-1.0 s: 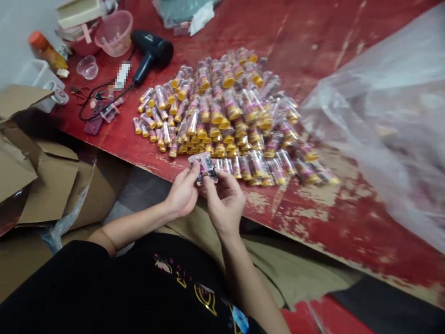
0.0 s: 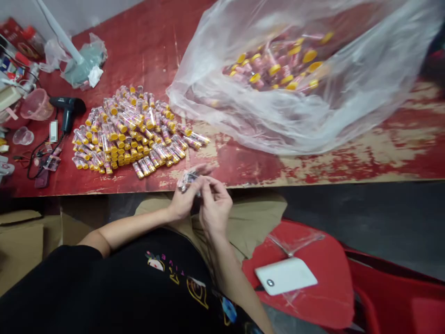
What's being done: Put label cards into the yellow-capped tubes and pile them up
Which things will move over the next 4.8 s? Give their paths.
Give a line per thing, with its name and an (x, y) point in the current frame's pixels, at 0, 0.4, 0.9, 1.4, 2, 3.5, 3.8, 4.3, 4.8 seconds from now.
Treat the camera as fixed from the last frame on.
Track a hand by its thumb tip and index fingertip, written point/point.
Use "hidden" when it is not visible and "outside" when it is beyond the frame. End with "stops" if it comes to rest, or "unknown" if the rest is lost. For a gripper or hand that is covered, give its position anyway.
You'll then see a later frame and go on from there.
stack of printed label cards: (189, 180) (193, 174) (179, 148) (183, 139) (187, 162) (158, 170) (159, 174) stops
yellow-capped clear tube: hidden hidden hidden (264, 106) (230, 175) (180, 174) (178, 175) (181, 174) (182, 176)
left hand: (207, 179)/(206, 172) (206, 159)/(205, 168) (195, 139)/(190, 151) (200, 126)/(195, 139) (210, 159)/(200, 165) (171, 165)/(175, 161) (176, 171)/(175, 163) (177, 175)/(176, 162) (176, 176)/(175, 166)
right hand: (206, 178)/(204, 178) (213, 173)/(210, 178) (229, 127)/(223, 137) (264, 96)/(268, 90) (229, 181)/(242, 174) (187, 180)/(188, 172) (186, 180)/(188, 175) stops

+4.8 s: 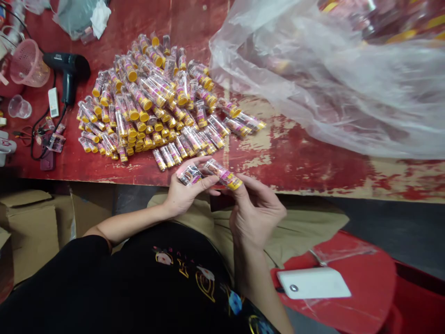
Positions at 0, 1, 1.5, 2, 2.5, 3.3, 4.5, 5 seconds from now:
stack of printed label cards: (190, 174) (196, 171) (208, 162) (199, 159) (197, 165) (204, 165) (205, 171) (188, 171)
yellow-capped clear tube: hidden hidden hidden (245, 167) (256, 184) (255, 184) (234, 174) hidden
left hand: (223, 178)/(213, 159) (214, 160)/(207, 160) (234, 148)/(221, 159) (226, 148)/(214, 152) (225, 155)/(211, 165) (234, 165)/(221, 163) (238, 181)/(228, 156) (204, 158)/(203, 158)
right hand: (233, 180)/(237, 177) (398, 10)/(339, 51) (344, 21)/(336, 43) (228, 163)/(234, 151) (242, 163)/(236, 172) (253, 199)/(270, 178) (242, 190)/(248, 180) (276, 92)/(274, 81)

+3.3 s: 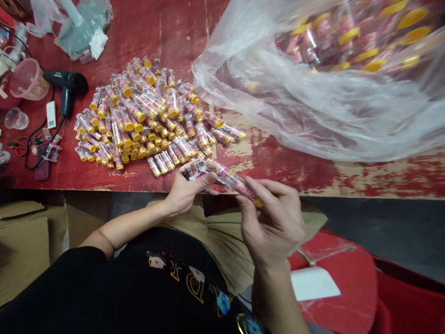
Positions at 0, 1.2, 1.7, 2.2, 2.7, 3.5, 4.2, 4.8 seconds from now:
stack of printed label cards: (195, 171) (196, 176) (181, 177) (188, 158) (197, 164) (200, 174) (201, 176) (202, 180)
yellow-capped clear tube: (240, 186) (222, 178) hidden hidden hidden hidden hidden hidden
yellow-capped clear tube: hidden hidden hidden (319, 22) (243, 174) (260, 187) (231, 179) (227, 178)
left hand: (220, 170)/(211, 169) (225, 184)/(216, 162) (195, 165)/(194, 165) (202, 145)/(198, 149) (219, 152)/(206, 156) (222, 156)/(214, 165) (234, 174)/(221, 174) (236, 181)/(223, 180)
right hand: (240, 200)/(250, 180) (229, 192)/(234, 183) (254, 108)/(251, 99) (284, 40)/(272, 55) (223, 159)/(223, 171) (261, 194)/(278, 177) (234, 196)/(248, 179) (233, 188)/(238, 183)

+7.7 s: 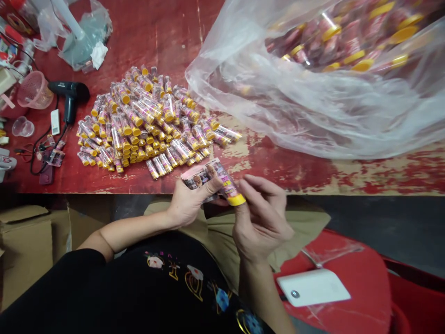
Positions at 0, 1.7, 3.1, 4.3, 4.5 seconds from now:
stack of printed label cards: (197, 179) (194, 163) (199, 178) (196, 175) (196, 176)
yellow-capped clear tube: hidden (337, 88) (258, 193) (244, 202) (238, 201)
left hand: (226, 175)/(216, 174) (212, 145)/(202, 150) (221, 159)/(212, 165) (215, 159)/(207, 163) (214, 159)/(208, 166)
right hand: (233, 198)/(240, 183) (287, 97)/(301, 107) (255, 201)/(283, 187) (240, 214)/(265, 204) (234, 214)/(254, 203)

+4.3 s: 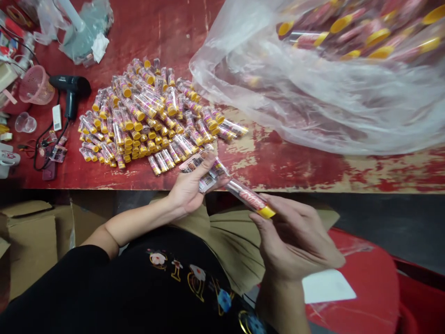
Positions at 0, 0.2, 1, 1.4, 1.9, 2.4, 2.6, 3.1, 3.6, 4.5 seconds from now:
stack of printed label cards: (199, 171) (199, 172) (204, 175) (210, 184) (203, 176) (168, 186) (143, 187) (101, 220) (86, 177) (101, 176)
yellow-capped clear tube: (249, 198) (243, 198) (239, 185) (239, 183) (230, 167) hidden hidden hidden hidden hidden
left hand: (219, 154)/(210, 158) (218, 153)/(211, 161) (229, 165)/(223, 167) (250, 187)/(235, 183) (229, 166)/(221, 168) (183, 167)/(181, 174) (155, 177)/(157, 182) (97, 208)/(107, 211) (91, 172)/(92, 176) (96, 173)/(104, 173)
right hand: (244, 210)/(271, 200) (238, 210)/(259, 199) (245, 205)/(258, 196) (240, 198)/(255, 183) (240, 173)/(240, 164) (256, 150)/(254, 140) (258, 174)/(255, 163) (247, 129)/(245, 127) (175, 177)/(178, 158) unknown

